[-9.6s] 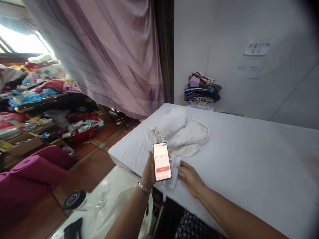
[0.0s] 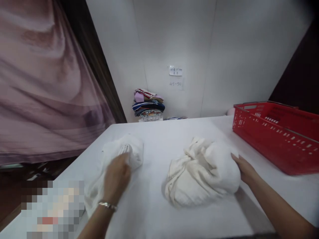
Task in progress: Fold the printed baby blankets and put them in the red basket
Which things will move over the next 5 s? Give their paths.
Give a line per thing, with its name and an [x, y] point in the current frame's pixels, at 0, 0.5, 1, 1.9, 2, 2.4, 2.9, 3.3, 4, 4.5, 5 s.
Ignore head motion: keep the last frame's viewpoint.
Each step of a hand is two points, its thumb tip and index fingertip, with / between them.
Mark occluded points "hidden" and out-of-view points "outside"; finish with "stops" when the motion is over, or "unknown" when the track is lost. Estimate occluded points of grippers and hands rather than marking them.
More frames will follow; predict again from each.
cream mushroom-print baby blanket: [203, 174] [213, 174] [209, 176] [190, 181] [190, 181] [191, 179] [192, 179] [201, 183] [181, 168] [168, 157] [166, 156]
white baby blanket: [117, 163] [116, 166] [116, 166] [118, 156] [121, 152] [90, 140] [102, 153] [124, 161] stops
left hand: [128, 165]/[129, 155] [191, 205]/[200, 197] [163, 203]/[173, 199] [126, 165]/[126, 154] [125, 157]/[125, 149] [78, 125]/[61, 119] [132, 145]/[127, 140] [168, 192]/[172, 186] unknown
right hand: [228, 154]/[226, 151] [235, 151]/[233, 147] [215, 165]/[214, 166] [222, 192]/[214, 179] [221, 191]/[214, 179] [223, 191]/[216, 180] [221, 170]/[222, 167] [223, 192]/[213, 170] unknown

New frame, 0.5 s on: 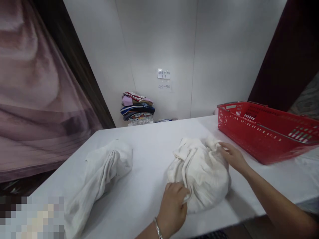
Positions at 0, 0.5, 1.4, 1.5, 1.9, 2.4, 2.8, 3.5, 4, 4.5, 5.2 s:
cream mushroom-print baby blanket: [200, 173] [197, 175] [181, 182] [181, 182] [182, 180] [182, 180] [191, 182] [171, 170] [157, 161] [156, 159] [171, 156]
white baby blanket: [100, 176] [100, 176] [103, 165] [106, 161] [69, 151] [82, 164] [101, 170] stops
left hand: [180, 206]/[189, 197] [153, 208]/[162, 202] [114, 174]/[113, 162] [112, 165]/[112, 157] [53, 135]/[33, 130] [119, 152]/[114, 146] [159, 196]/[162, 190] unknown
right hand: [219, 149]/[218, 145] [202, 164]/[201, 165] [211, 189]/[203, 178] [210, 188]/[204, 178] [211, 187]/[205, 178] [207, 167]/[208, 164] [210, 189]/[201, 169] unknown

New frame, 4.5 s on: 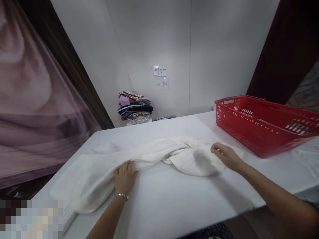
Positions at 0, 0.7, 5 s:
cream mushroom-print baby blanket: [155, 158] [168, 155] [164, 171]
left hand: [134, 171]/[133, 164] [112, 144]/[110, 147] [128, 134]/[128, 131]
right hand: [210, 156]/[209, 155] [236, 120]/[235, 122] [177, 132]/[174, 130]

